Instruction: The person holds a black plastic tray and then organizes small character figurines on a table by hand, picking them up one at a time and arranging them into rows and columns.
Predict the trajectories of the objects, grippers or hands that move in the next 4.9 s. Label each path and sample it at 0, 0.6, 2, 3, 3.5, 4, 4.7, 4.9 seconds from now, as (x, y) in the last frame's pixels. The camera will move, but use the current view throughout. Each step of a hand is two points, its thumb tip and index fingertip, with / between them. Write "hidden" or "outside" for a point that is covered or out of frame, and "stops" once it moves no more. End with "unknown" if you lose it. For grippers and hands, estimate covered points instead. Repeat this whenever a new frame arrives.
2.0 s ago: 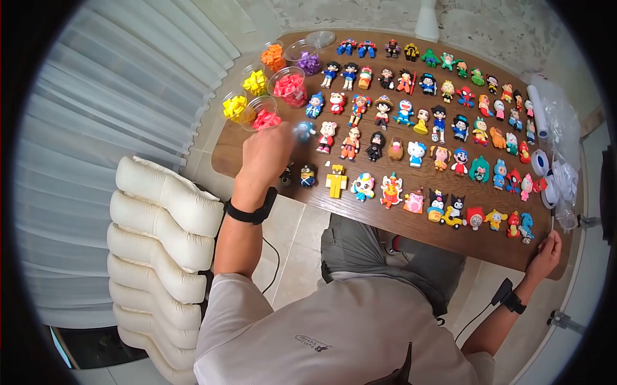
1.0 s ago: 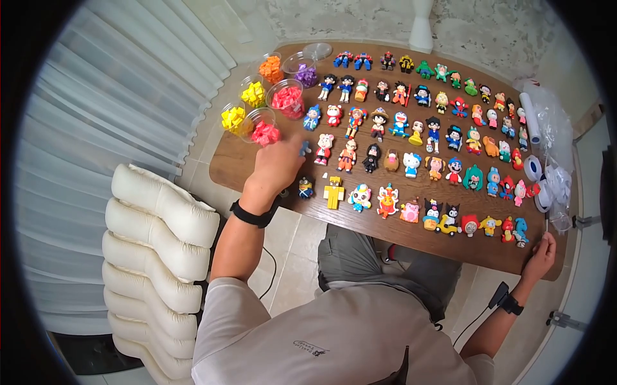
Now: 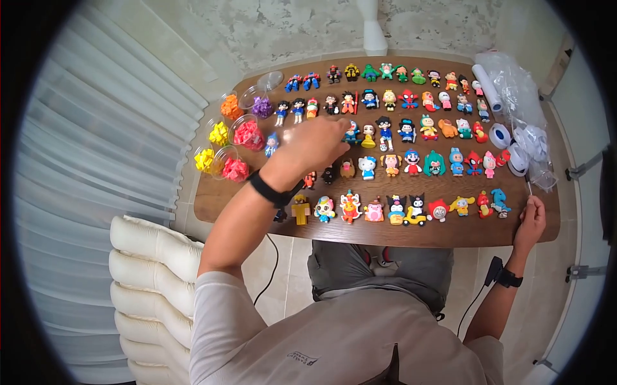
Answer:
left hand: (344, 149)/(347, 125) (365, 147)/(367, 118) (418, 137)/(418, 113) (458, 128)/(462, 103) (452, 128)/(455, 103) (457, 132)/(466, 104) (452, 140)/(450, 119) (451, 140)/(450, 118)

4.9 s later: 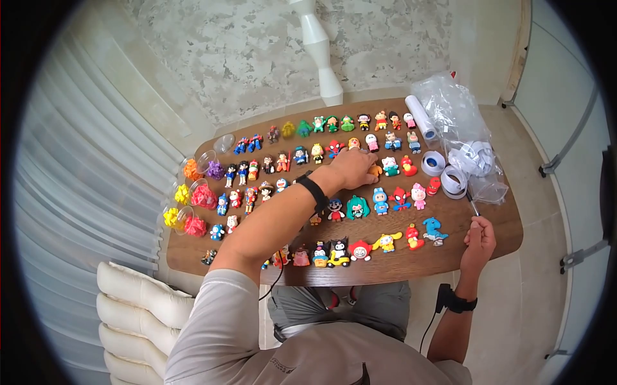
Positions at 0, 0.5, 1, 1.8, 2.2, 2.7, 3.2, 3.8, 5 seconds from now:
black and clear pen: (474, 208) (469, 207) (470, 207) (478, 205) (475, 206) (468, 206) (453, 207) (441, 213) (448, 221)
left hand: (374, 180)/(373, 159) (372, 178)/(373, 162) (385, 173)/(384, 154) (411, 175)/(409, 160) (412, 177)/(411, 159) (368, 232)/(375, 213) (196, 256)/(206, 266) (168, 258)/(179, 259) (173, 253)/(184, 254)
right hand: (475, 222)/(473, 218) (474, 222)/(473, 219) (474, 223)/(473, 218) (474, 222)/(472, 218) (474, 223)/(473, 218) (474, 222)/(472, 219) (471, 221)/(466, 223) (473, 220)/(470, 240) (451, 226)/(453, 216)

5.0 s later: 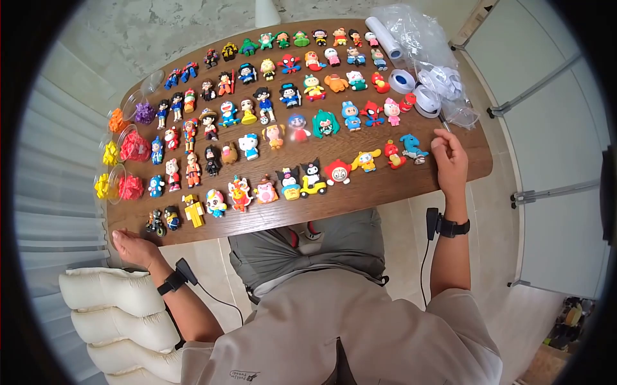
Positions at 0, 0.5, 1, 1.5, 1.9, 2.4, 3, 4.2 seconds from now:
right hand: (434, 144)/(435, 134) (419, 157)/(422, 142) (424, 155)/(428, 147) (420, 151)/(422, 145) (427, 147)/(429, 143) (447, 114)/(451, 101) (431, 109)/(430, 88) (452, 114)/(448, 88)

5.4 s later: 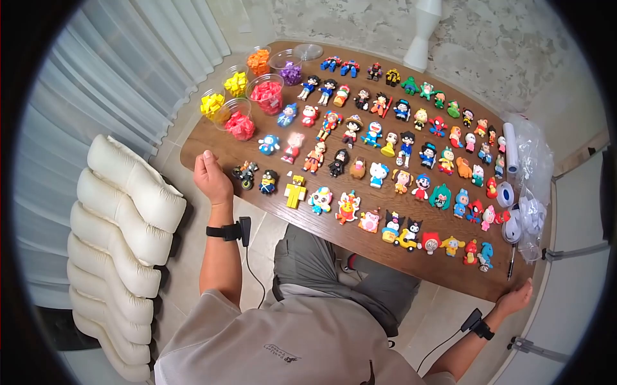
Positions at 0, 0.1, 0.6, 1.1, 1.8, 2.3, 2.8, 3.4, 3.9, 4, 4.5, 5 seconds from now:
left hand: (206, 151)/(217, 160) (206, 151)/(217, 160) (207, 152)/(215, 155) (210, 151)/(213, 147) (205, 151)/(217, 159) (206, 151)/(218, 158) (207, 150)/(219, 158) (208, 150)/(219, 158) (210, 148)/(220, 158) (212, 146)/(222, 155) (455, 234)/(462, 222) (502, 187)/(508, 176)
right hand: (531, 280)/(522, 286) (531, 280)/(521, 285) (531, 281)/(528, 276) (526, 285)/(535, 275) (523, 280)/(524, 275) stops

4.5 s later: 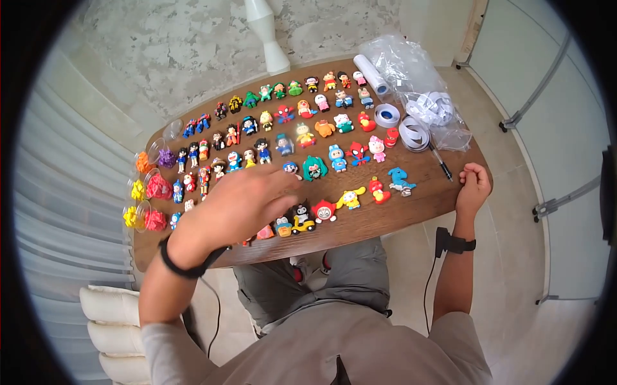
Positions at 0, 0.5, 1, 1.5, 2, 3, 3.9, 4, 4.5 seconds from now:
small white label roll with blue core: (388, 116) (388, 116) (388, 116) (388, 116) (388, 116) (402, 112) stops
left hand: (289, 199)/(292, 184) (367, 114)/(370, 99) (388, 89)/(381, 74) (360, 96)/(357, 83) (369, 106)/(366, 88) (400, 121)/(403, 104) (370, 107)/(365, 86) (371, 108)/(366, 89) (368, 125)/(360, 105)

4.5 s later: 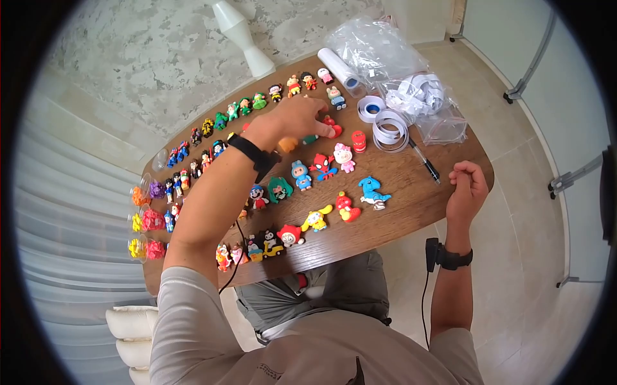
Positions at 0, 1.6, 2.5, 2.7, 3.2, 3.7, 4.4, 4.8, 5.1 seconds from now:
blue dinosaur figurine: (373, 193) (373, 193) (373, 193) (373, 193) (373, 193) (389, 199) (389, 193) stops
red cylindrical figurine: (360, 141) (429, 171) (427, 176) stops
pink figurine with bow: (344, 157) (344, 157) (350, 160) (364, 158) stops
red and yellow duck figurine: (333, 127) (348, 123) stops
left hand: (331, 132)/(323, 109) (425, 179)/(418, 164) (350, 169)/(349, 142) (362, 169)/(360, 142) (374, 188)/(362, 164) (388, 213)/(379, 185) (301, 116)/(296, 111) (293, 90)/(292, 76) (294, 87)/(287, 82)

